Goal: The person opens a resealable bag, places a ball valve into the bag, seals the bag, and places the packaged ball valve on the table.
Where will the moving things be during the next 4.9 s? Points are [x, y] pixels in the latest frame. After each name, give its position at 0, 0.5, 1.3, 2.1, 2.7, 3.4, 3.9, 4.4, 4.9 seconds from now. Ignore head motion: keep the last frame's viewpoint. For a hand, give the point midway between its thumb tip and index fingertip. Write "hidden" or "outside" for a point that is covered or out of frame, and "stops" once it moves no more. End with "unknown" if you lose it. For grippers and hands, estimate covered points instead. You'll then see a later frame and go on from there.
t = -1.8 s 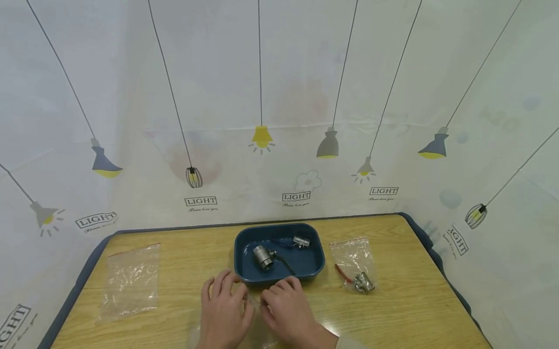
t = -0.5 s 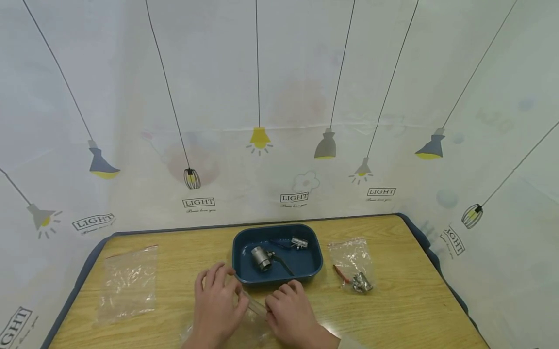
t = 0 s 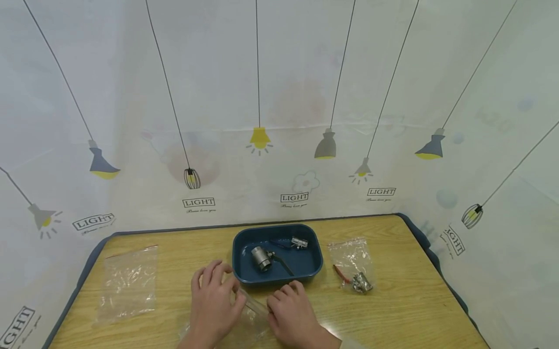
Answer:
clear resealable plastic bag: [245, 325] [244, 325] [242, 326] [242, 317] stops
left hand: [240, 288] [237, 286] [241, 288] [254, 300] [248, 298] [235, 308] [240, 306] stops
right hand: [273, 306] [273, 306] [265, 306] [261, 300] [263, 298] [277, 297] [272, 298] [270, 299] [277, 284]

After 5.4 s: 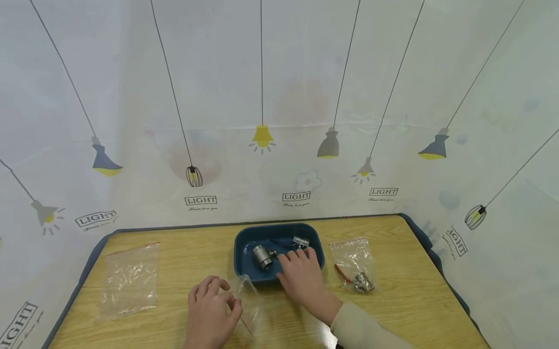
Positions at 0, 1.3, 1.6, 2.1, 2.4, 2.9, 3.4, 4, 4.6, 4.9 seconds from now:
large steel ball valve with dark handle: [263, 257] [262, 254] [260, 254] [260, 254] [261, 254] [261, 254] [263, 253] [267, 260] [262, 282] [257, 300]
right hand: [279, 263] [265, 255] [266, 255] [265, 256] [265, 255] [266, 254] [267, 250] [270, 255] [265, 276] [260, 289]

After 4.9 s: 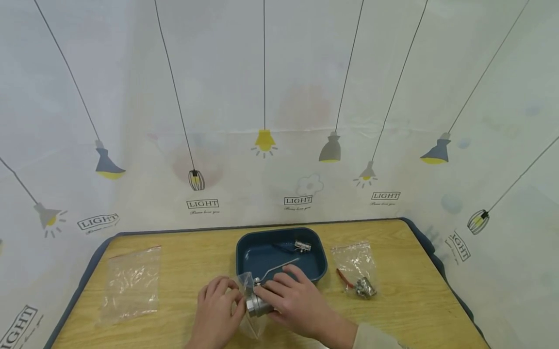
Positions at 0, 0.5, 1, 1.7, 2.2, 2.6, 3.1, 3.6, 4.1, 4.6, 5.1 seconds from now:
clear resealable plastic bag: [245, 313] [243, 313] [241, 314] [236, 315] [236, 315] [236, 316] [237, 314] [236, 315] [231, 314] [225, 319] [230, 322]
right hand: [262, 293] [262, 306] [263, 297] [259, 298] [260, 302] [259, 297] [260, 297] [261, 301] [259, 301] [257, 315] [259, 309]

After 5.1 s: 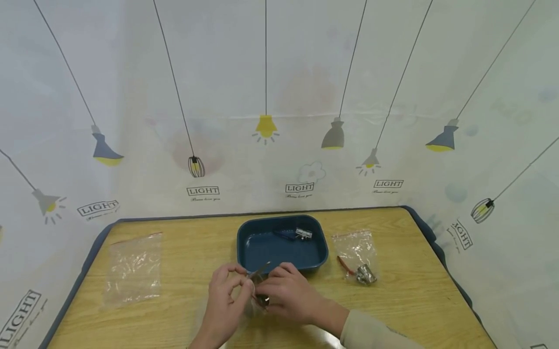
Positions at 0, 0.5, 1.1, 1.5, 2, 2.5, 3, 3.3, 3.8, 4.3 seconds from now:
clear resealable plastic bag: [231, 309] [239, 311] [251, 300] [252, 300] [252, 297] [253, 293] [256, 289] [260, 288] [268, 282] [267, 285]
large steel ball valve with dark handle: [257, 300] [252, 302] [255, 294] [250, 298] [250, 297] [251, 297] [253, 297] [258, 296] [269, 290] [271, 289]
left hand: [254, 281] [254, 277] [248, 265] [246, 261] [243, 245] [242, 255] [240, 258] [244, 262] [255, 267] [258, 265]
right hand: [261, 297] [262, 300] [265, 277] [264, 272] [266, 271] [271, 268] [279, 262] [286, 257] [295, 254] [289, 263]

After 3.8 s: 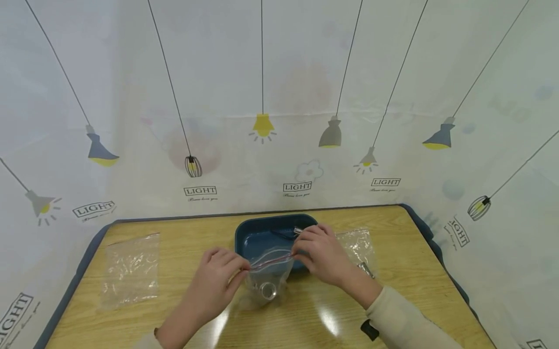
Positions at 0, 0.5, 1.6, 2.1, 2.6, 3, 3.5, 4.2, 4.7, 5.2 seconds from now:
clear resealable plastic bag: [266, 282] [265, 285] [264, 293] stops
left hand: [252, 266] [256, 264] [261, 270] stops
right hand: [293, 253] [287, 263] [267, 272] stops

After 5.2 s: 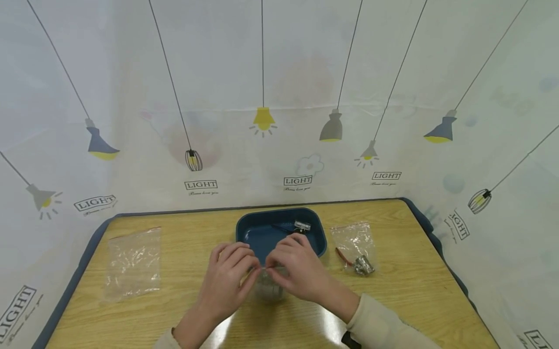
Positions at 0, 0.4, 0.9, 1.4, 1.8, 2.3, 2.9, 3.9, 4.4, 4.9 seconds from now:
large steel ball valve with dark handle: [270, 292] [268, 292] [254, 300] [256, 298] [256, 296] [255, 294] stops
left hand: [263, 265] [263, 267] [258, 265] [258, 263] [257, 261] [254, 260] [253, 259] stops
right hand: [268, 264] [265, 265] [267, 266] [268, 266] [269, 264] [270, 262] [272, 261] [275, 262] [278, 262] [281, 262]

